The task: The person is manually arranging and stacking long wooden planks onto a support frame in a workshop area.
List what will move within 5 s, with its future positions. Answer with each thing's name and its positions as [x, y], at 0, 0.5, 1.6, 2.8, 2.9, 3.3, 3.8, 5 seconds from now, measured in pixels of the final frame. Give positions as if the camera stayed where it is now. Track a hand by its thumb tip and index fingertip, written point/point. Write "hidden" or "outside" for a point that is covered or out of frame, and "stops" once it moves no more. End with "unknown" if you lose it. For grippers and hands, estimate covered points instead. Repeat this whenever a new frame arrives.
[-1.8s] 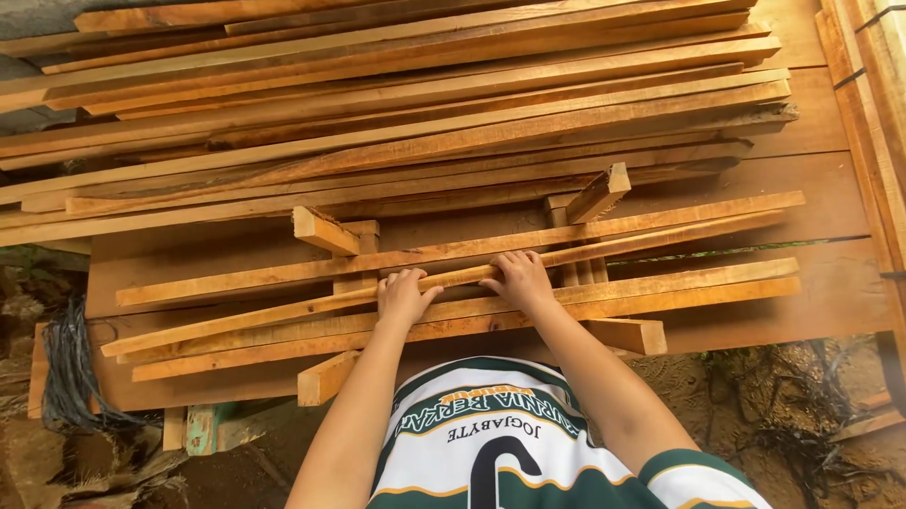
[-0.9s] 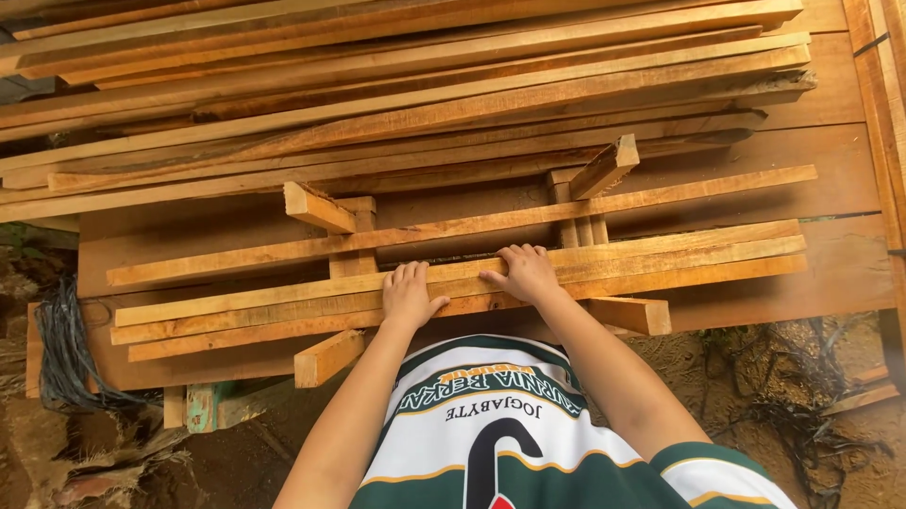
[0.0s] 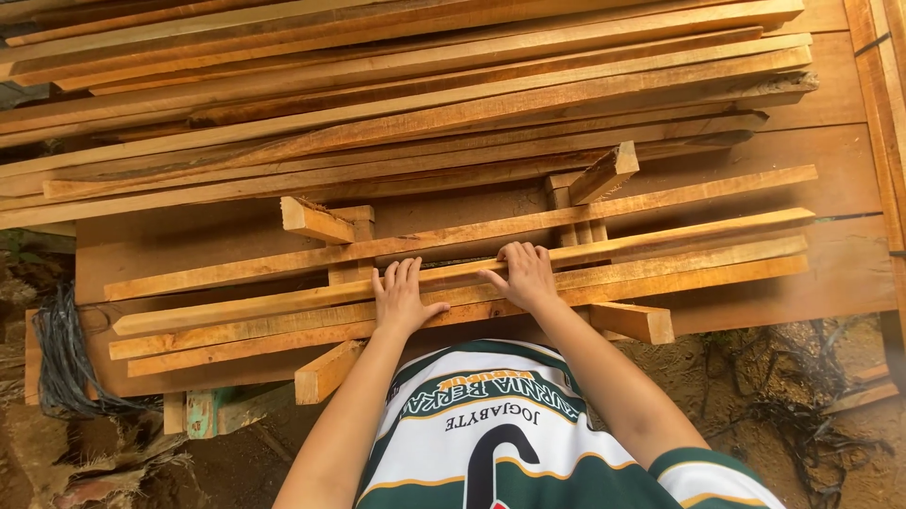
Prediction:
left hand: [449, 303]/[418, 261] [448, 308]/[419, 270] [452, 312]/[421, 274] [446, 296]/[419, 271] [449, 298]/[421, 273] [443, 298]/[417, 274] [443, 295]/[418, 274] [404, 118]/[390, 128]
right hand: [484, 273]/[503, 258] [482, 276]/[503, 266] [476, 283]/[504, 273] [479, 283]/[490, 263] [480, 284]/[491, 264] [479, 279]/[494, 269] [477, 280]/[495, 268] [487, 104]/[510, 101]

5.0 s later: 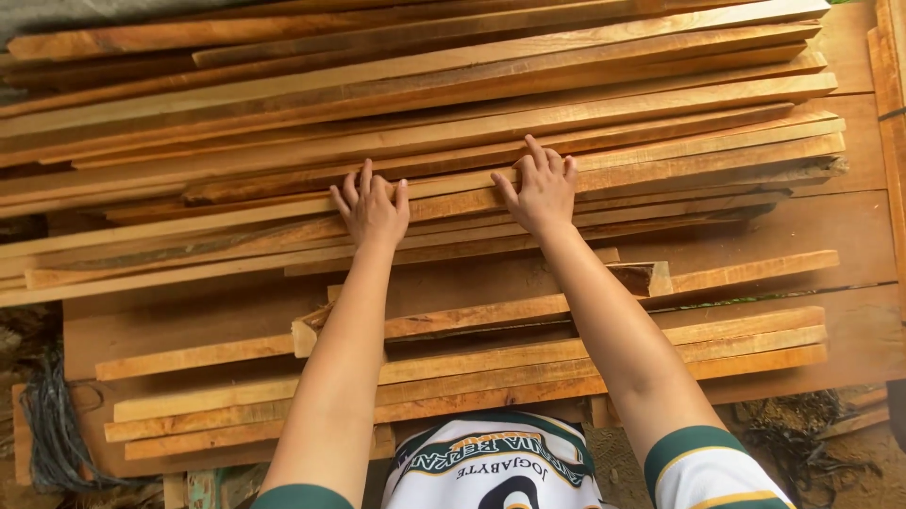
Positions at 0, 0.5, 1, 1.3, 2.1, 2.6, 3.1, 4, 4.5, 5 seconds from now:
long orange-brown wooden plank: [474, 314] [474, 314] [474, 314] [474, 314] [474, 314] [474, 314] [474, 314] [489, 313] [484, 379] [489, 385]
shorter dark brown wooden plank: [481, 154] [483, 159] [481, 166] [465, 156] [511, 361] [495, 338] [489, 336] stops
left hand: [403, 186]/[387, 193] [403, 179]/[386, 167] [411, 187]/[389, 170] [400, 174]/[377, 154] [418, 376]/[400, 350] [418, 345]/[407, 325] [421, 349]/[409, 326] [417, 332]/[398, 302] [437, 388]/[430, 370] [445, 374]/[436, 359]
right hand: [495, 175]/[519, 168] [494, 177]/[517, 170] [500, 184]/[519, 168] [514, 167]/[539, 116] [523, 370]/[550, 346] [509, 353]/[518, 323] [503, 340]/[514, 316] [487, 319]/[491, 301] [519, 381]/[518, 362] [508, 364]/[516, 360]

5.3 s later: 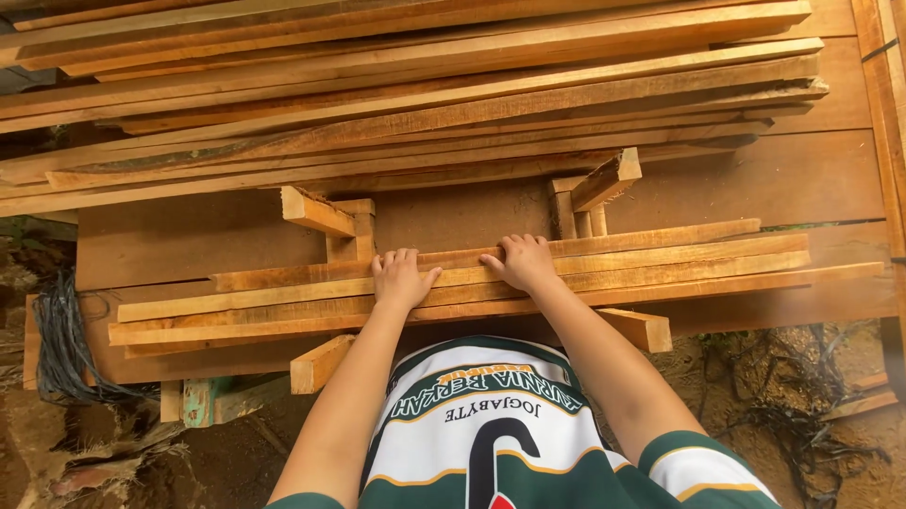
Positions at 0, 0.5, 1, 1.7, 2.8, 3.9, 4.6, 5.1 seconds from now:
left hand: [434, 270]/[415, 254] [438, 279]/[419, 259] [443, 276]/[420, 254] [447, 285]/[420, 261] [451, 291]/[424, 267] [448, 292]/[429, 268] [446, 285]/[426, 259] [453, 289]/[428, 255]
right hand: [487, 257]/[502, 249] [479, 258]/[496, 249] [478, 254]/[489, 249] [466, 268]/[494, 261] [473, 271]/[494, 258] [473, 272]/[494, 261] [469, 268]/[478, 247] [466, 262]/[491, 257]

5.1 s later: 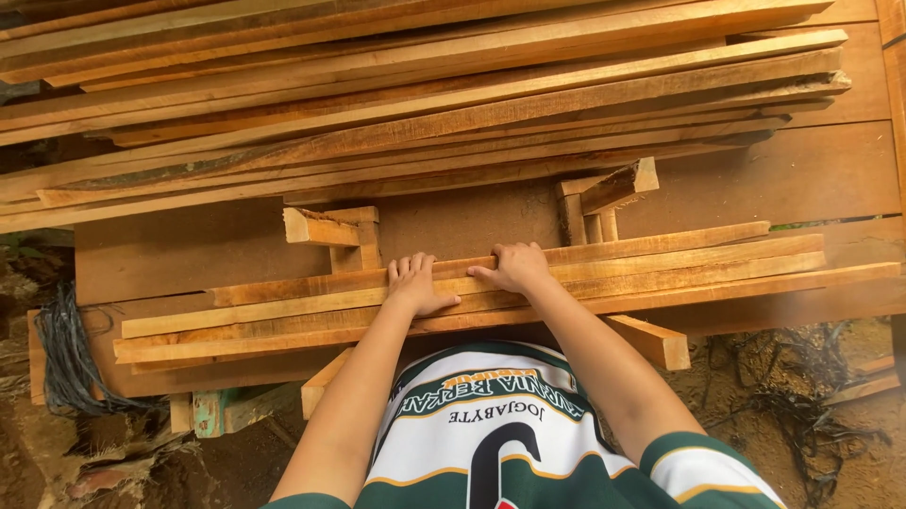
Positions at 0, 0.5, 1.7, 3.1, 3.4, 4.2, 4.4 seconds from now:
long orange-brown wooden plank: [490, 317] [490, 317] [476, 304] [477, 311] stops
left hand: [458, 296]/[432, 260] [466, 296]/[435, 255] [427, 323]/[426, 300] [426, 330]/[426, 308] [432, 329]/[426, 309] [430, 331]/[427, 309] [426, 334]/[427, 312]
right hand: [472, 269]/[497, 262] [469, 279]/[493, 259] [516, 313]/[512, 290] [516, 321]/[515, 298] stops

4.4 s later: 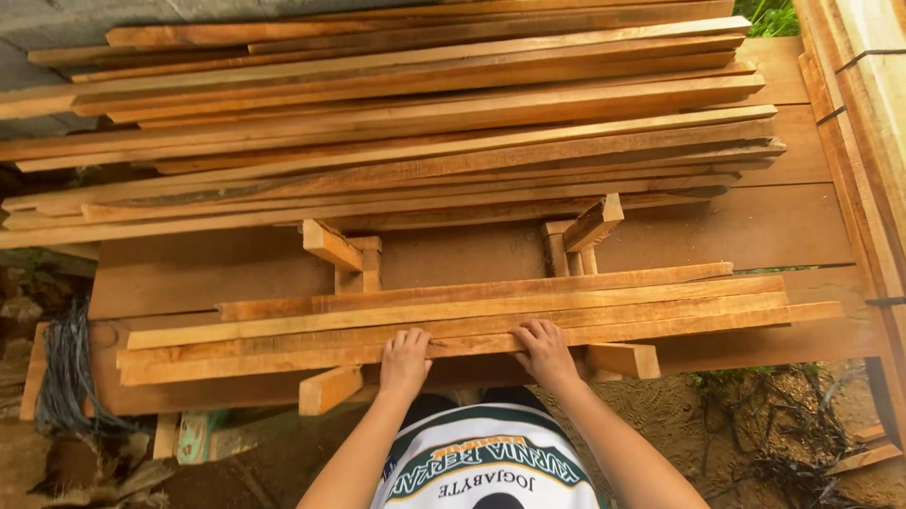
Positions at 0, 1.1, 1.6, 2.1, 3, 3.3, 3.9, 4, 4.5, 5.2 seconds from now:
long pale wooden plank: [436, 148] [436, 148] [436, 148] [436, 148] [436, 148] [436, 148] [447, 164] [445, 158] [469, 130] [491, 320]
left hand: [427, 364]/[429, 341] [420, 349]/[413, 320] [423, 360]/[422, 335] [421, 364]/[421, 343] [436, 315]/[414, 298] [437, 274]/[422, 272] [408, 178]/[402, 177] [403, 177]/[398, 173] [448, 152]/[436, 137] [472, 336]/[452, 315]
right hand: [516, 354]/[512, 331] [503, 337]/[511, 319] [502, 348]/[501, 326] [510, 353]/[504, 330] [505, 301]/[519, 288] [496, 272]/[509, 260] [490, 166]/[495, 161] [488, 158]/[495, 151] [498, 155]/[520, 142] [513, 330]/[520, 311]

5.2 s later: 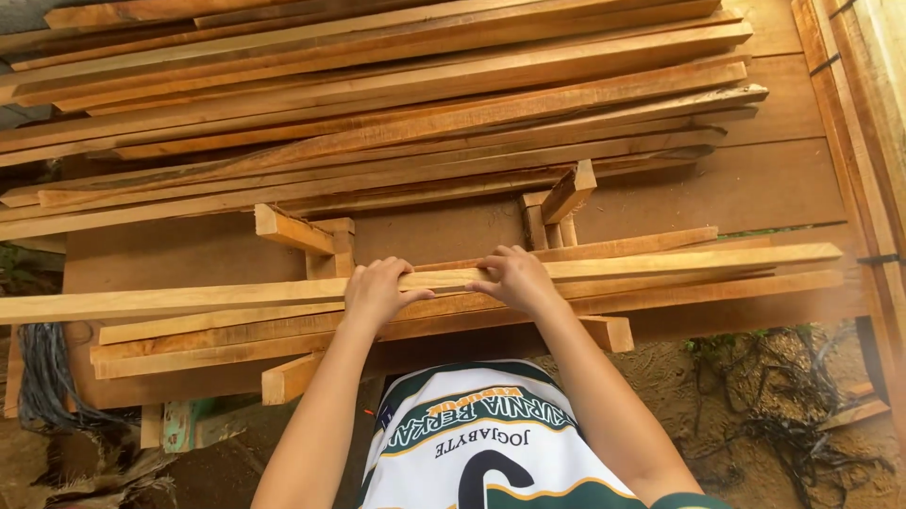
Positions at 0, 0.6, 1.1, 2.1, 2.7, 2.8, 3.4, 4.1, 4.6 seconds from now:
long pale wooden plank: [442, 279] [422, 300] [411, 307] [417, 306] [417, 310] [409, 312] [421, 312] stops
left hand: [429, 297]/[410, 278] [411, 314]/[397, 297] [399, 343]/[390, 303] [396, 341]/[387, 301] [394, 345]/[385, 305] [394, 346]/[384, 305] [397, 335]/[387, 304] [398, 329]/[386, 294] [400, 335]/[388, 302]
right hand: [471, 289]/[479, 270] [451, 305]/[458, 287] [442, 306]/[452, 293] [449, 329]/[452, 290] [447, 336]/[451, 295] [446, 329]/[453, 296] [446, 316]/[458, 297] [446, 313]/[451, 291] [442, 319]/[447, 296]

